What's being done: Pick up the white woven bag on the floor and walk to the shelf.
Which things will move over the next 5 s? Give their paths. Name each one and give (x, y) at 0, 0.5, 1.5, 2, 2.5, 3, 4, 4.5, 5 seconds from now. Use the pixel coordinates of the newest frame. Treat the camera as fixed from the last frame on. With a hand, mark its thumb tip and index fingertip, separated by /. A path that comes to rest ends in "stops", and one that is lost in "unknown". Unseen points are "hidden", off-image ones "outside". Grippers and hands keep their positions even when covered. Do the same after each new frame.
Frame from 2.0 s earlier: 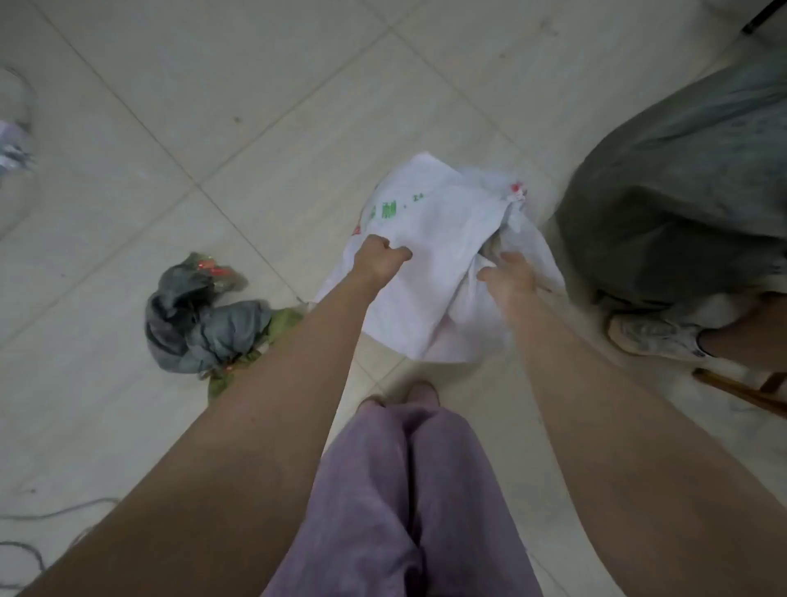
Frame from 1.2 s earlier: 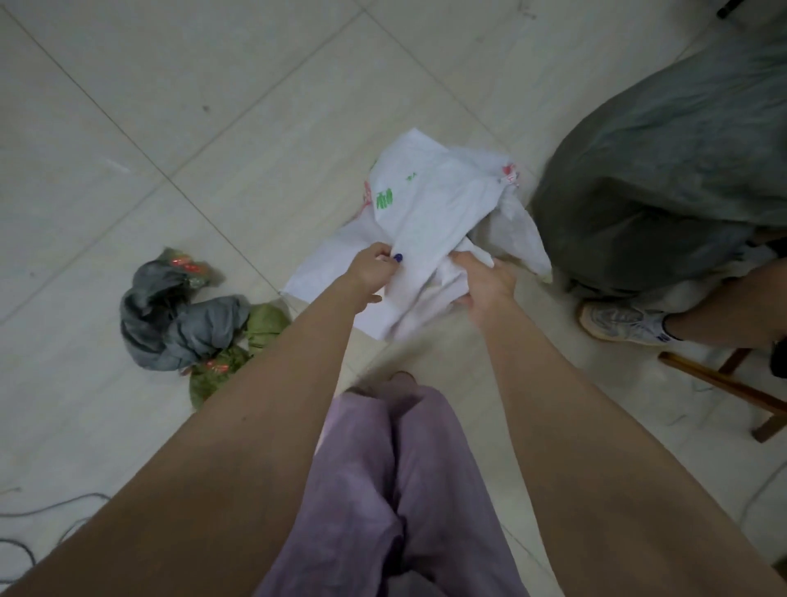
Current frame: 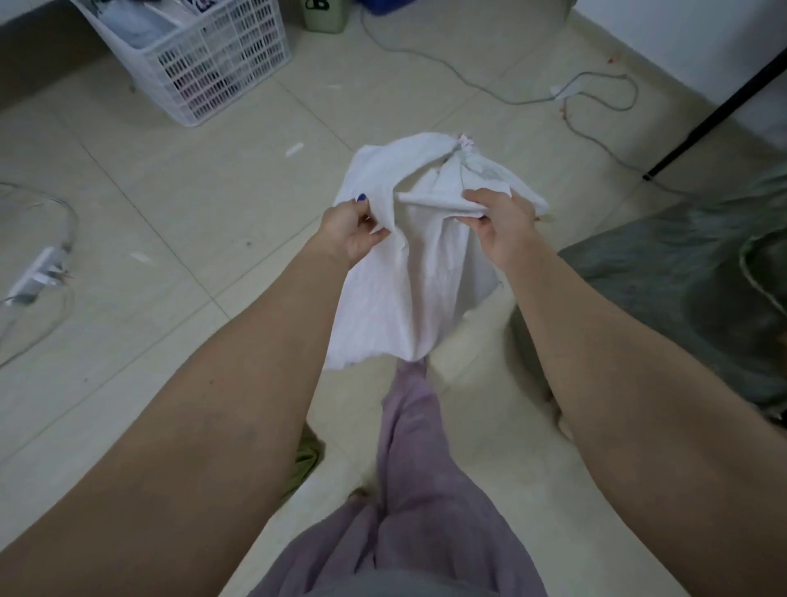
white woven bag: (418, 252) (454, 85) outside outside outside outside outside outside outside
left hand: (376, 210)/(375, 201) (416, 17)/(418, 5) outside outside outside outside outside outside outside
right hand: (458, 201)/(472, 193) (504, 6)/outside outside outside outside outside outside outside outside

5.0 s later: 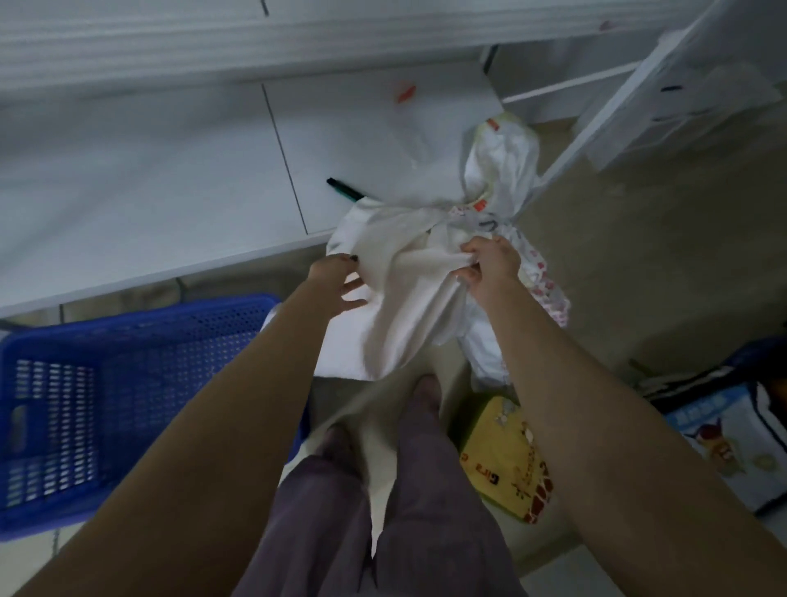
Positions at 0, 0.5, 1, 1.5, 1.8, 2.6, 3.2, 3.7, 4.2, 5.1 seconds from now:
white woven bag: (396, 289) (435, 261) (402, 278) (363, 324) (351, 345) (398, 364) (394, 360) (380, 359) (399, 371) (416, 372)
left hand: (358, 269)/(360, 261) (403, 229)/(403, 221) (352, 272)/(353, 265) (310, 321)/(313, 324) (302, 343)/(305, 345) (351, 345)/(325, 363) (355, 312)/(336, 312) (329, 329)/(331, 328) (371, 339)/(363, 343) (403, 334)/(380, 312)
right hand: (459, 254)/(470, 244) (484, 205)/(481, 196) (425, 259)/(426, 252) (364, 308)/(349, 289) (340, 322)/(323, 304) (367, 328)/(371, 337) (379, 346)/(379, 340) (338, 336)/(350, 346) (360, 325)/(354, 333) (371, 305)/(358, 315)

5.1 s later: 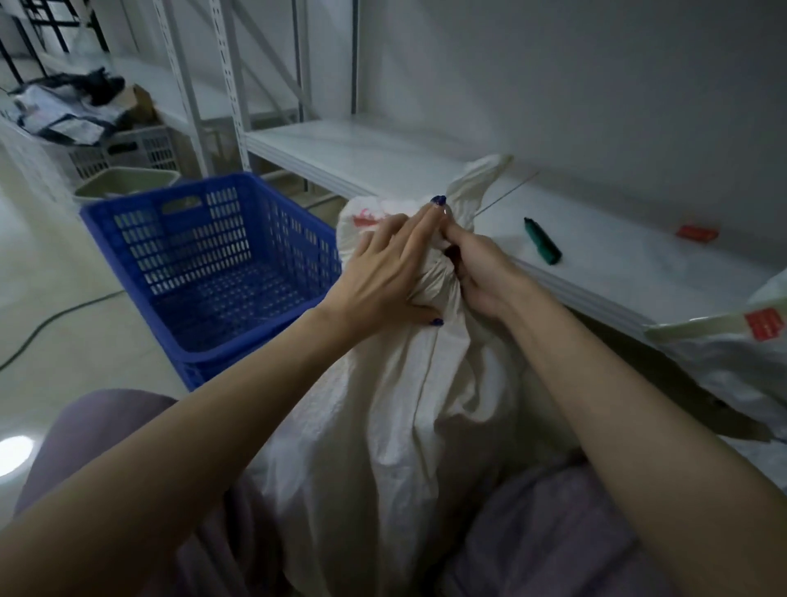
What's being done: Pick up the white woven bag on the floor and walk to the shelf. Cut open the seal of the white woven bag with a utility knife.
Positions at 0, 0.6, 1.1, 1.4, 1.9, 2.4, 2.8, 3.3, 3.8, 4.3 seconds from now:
white woven bag: (393, 418) (394, 380) (382, 354) (387, 359) (380, 388) (384, 380) (381, 393) (396, 392) (397, 390) (399, 378)
green utility knife: (542, 241) (542, 241) (536, 233) (520, 229) (456, 245) (462, 247) (469, 262) (472, 271) (468, 251) (458, 233)
left hand: (435, 322)/(431, 207) (432, 293)/(419, 261) (428, 292)/(408, 262) (422, 296)/(405, 261) (416, 311)/(403, 240) (413, 294)/(376, 256) (415, 303)/(380, 311) (423, 295)/(417, 288) (422, 308)/(422, 282) (398, 301)/(409, 283)
right hand: (432, 208)/(408, 232) (484, 235)/(464, 262) (537, 243)/(552, 238) (516, 241)/(535, 235) (432, 262)/(445, 255) (450, 249)/(443, 258) (463, 252)/(454, 278) (439, 283)/(448, 288) (425, 261)/(430, 261) (425, 259)/(436, 249)

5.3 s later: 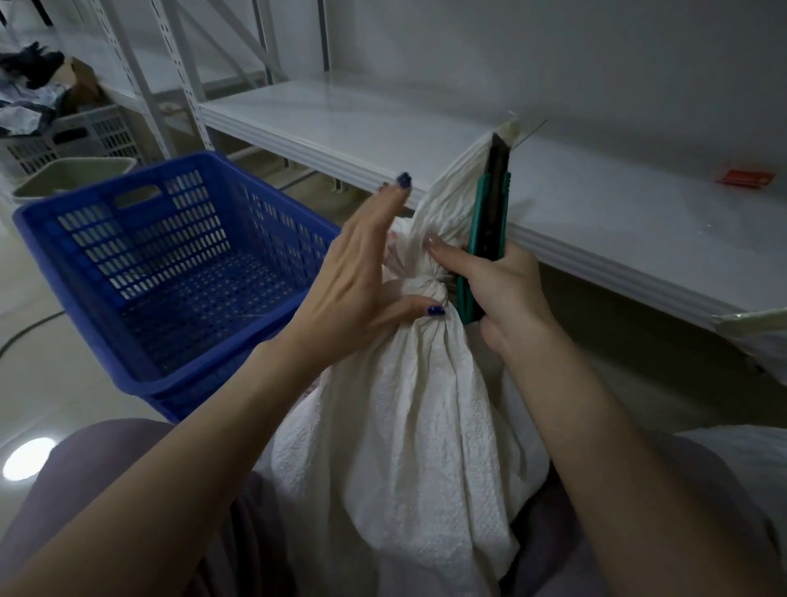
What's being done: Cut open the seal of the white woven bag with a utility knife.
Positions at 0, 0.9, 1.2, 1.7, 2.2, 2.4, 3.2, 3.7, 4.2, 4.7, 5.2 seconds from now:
white woven bag: (406, 425) (410, 462) (400, 464) (391, 463) (388, 441) (384, 428) (371, 435) (374, 422) (391, 429) (410, 454) (406, 469)
green utility knife: (484, 229) (466, 247) (439, 279) (444, 266) (452, 253) (452, 262) (453, 266) (447, 220) (462, 244) (453, 249) (455, 282)
left hand: (449, 298)/(403, 195) (443, 340)/(410, 242) (427, 339)/(406, 259) (426, 333)/(388, 264) (408, 311)/(386, 285) (382, 319)/(387, 280) (405, 316)/(380, 284) (390, 281)/(338, 238) (411, 300)/(383, 267) (428, 337)/(405, 252) (428, 367)/(411, 269)
right hand: (427, 246)/(443, 242) (415, 269)/(422, 261) (401, 297)/(415, 292) (400, 284)/(406, 280) (409, 272)/(428, 272) (402, 277)/(418, 284) (409, 263)/(407, 269) (396, 251)/(408, 249) (414, 246)/(419, 258) (401, 275)/(417, 270) (416, 288)/(405, 291)

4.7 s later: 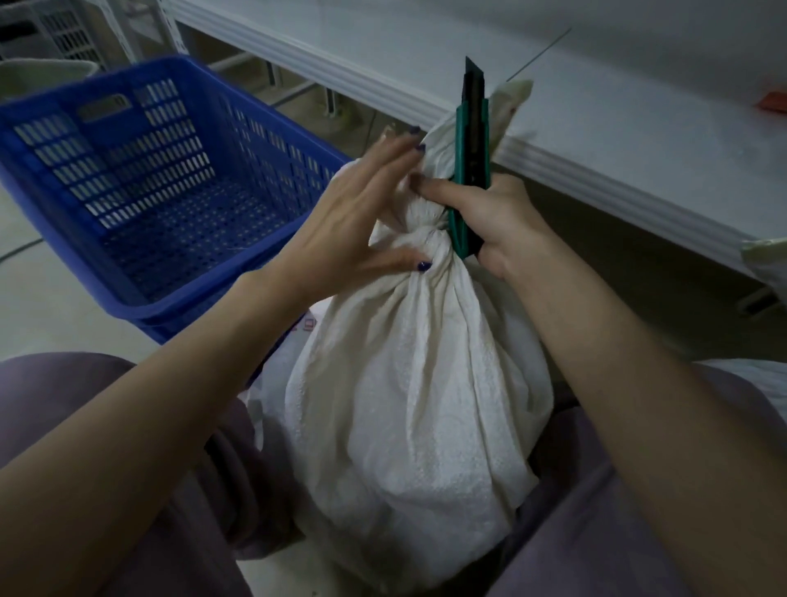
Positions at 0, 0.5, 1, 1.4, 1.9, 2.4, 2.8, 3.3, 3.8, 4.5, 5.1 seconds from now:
white woven bag: (416, 375) (412, 389) (411, 374) (402, 366) (405, 368) (405, 370) (399, 369) stops
green utility knife: (470, 160) (472, 195) (568, 163) (506, 240) (485, 256) (482, 251) (479, 254) (485, 252) (493, 244) (484, 257) (473, 255)
left hand: (440, 255)/(417, 160) (439, 287)/(423, 181) (432, 257)/(420, 185) (425, 249)/(412, 209) (433, 242)/(416, 210) (426, 248)/(413, 213) (425, 247)/(413, 210) (427, 246)/(413, 210) (430, 245)/(415, 208) (428, 251)/(414, 212) (421, 252)/(407, 210)
right hand: (410, 188)/(427, 187) (428, 202)/(416, 204) (509, 187)/(524, 198) (490, 235)/(494, 224) (476, 258)/(476, 259) (469, 258)/(472, 251) (465, 261)/(464, 248) (472, 257)/(468, 246) (481, 247)/(477, 236) (467, 262)/(464, 253) (455, 263)/(458, 252)

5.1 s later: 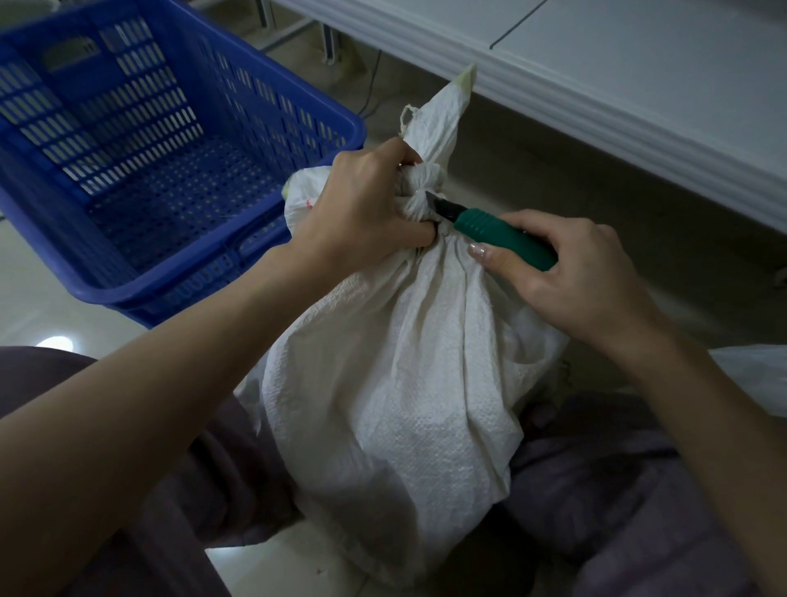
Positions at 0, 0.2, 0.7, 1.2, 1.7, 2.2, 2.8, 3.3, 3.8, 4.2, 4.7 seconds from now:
white woven bag: (403, 363) (404, 365) (412, 370) (418, 364) (408, 367) (406, 362) (458, 395) (440, 364) (434, 364) stops
green utility knife: (496, 231) (495, 231) (494, 230) (494, 219) (498, 224) (495, 222) (497, 180) (533, 184) (544, 194) (530, 217) (534, 221)
left hand: (431, 227)/(414, 174) (436, 227)/(417, 169) (429, 245)/(422, 175) (437, 224)/(412, 184) (427, 232)/(407, 182) (421, 232)/(401, 175) (476, 269)/(435, 248) (441, 226)/(415, 182) (438, 220)/(417, 165) (440, 221)/(422, 160) (441, 222)/(423, 161)
right hand: (474, 243)/(476, 227) (472, 246)/(475, 228) (474, 236)/(482, 216) (482, 229)/(504, 194) (481, 242)/(497, 201) (471, 244)/(481, 195) (489, 188)/(522, 150) (499, 206)/(540, 135) (514, 222)/(536, 156) (504, 248)/(520, 175) (516, 254)/(523, 178)

